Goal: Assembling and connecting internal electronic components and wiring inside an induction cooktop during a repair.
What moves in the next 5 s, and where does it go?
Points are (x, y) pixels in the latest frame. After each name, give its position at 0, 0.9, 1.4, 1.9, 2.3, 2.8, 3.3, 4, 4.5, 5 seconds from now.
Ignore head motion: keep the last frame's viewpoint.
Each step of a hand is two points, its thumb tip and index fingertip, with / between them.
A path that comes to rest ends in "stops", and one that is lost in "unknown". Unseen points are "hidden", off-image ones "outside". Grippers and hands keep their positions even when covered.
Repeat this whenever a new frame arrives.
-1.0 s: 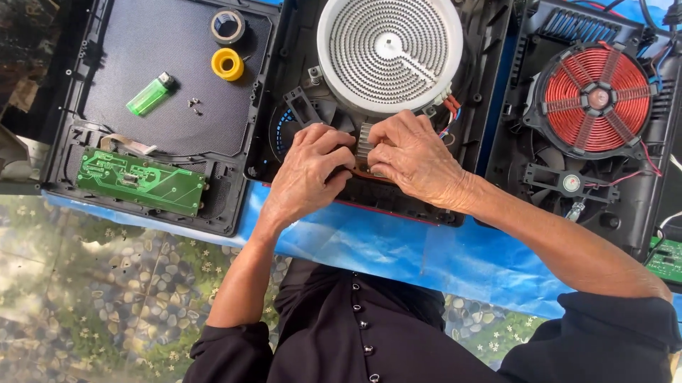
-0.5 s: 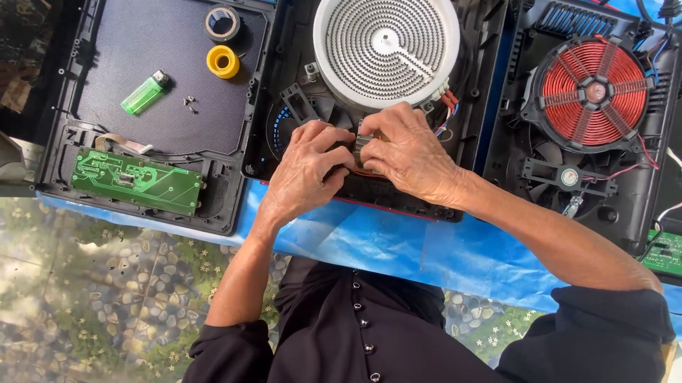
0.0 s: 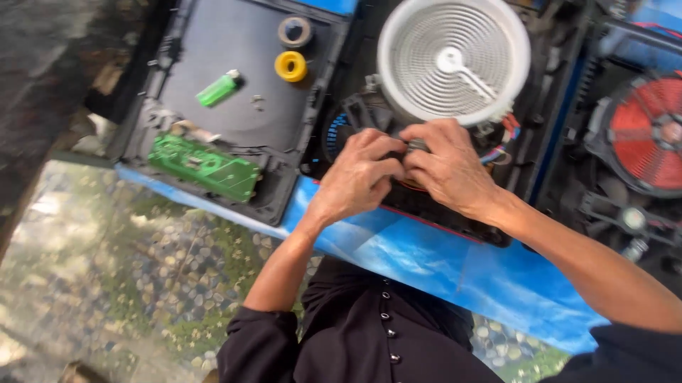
black cooling fan with bracket: (372, 144) (372, 144) (372, 144) (372, 144) (370, 139) (372, 134) (377, 128) (361, 177) (350, 192) (351, 193)
left hand: (386, 174)/(396, 180) (388, 176)/(388, 154) (390, 192)/(389, 144) (386, 188)/(389, 149) (385, 186)/(389, 148) (383, 183)/(388, 148) (389, 177)/(395, 153) (387, 199)/(388, 190) (380, 224)/(375, 201) (380, 225)/(377, 201)

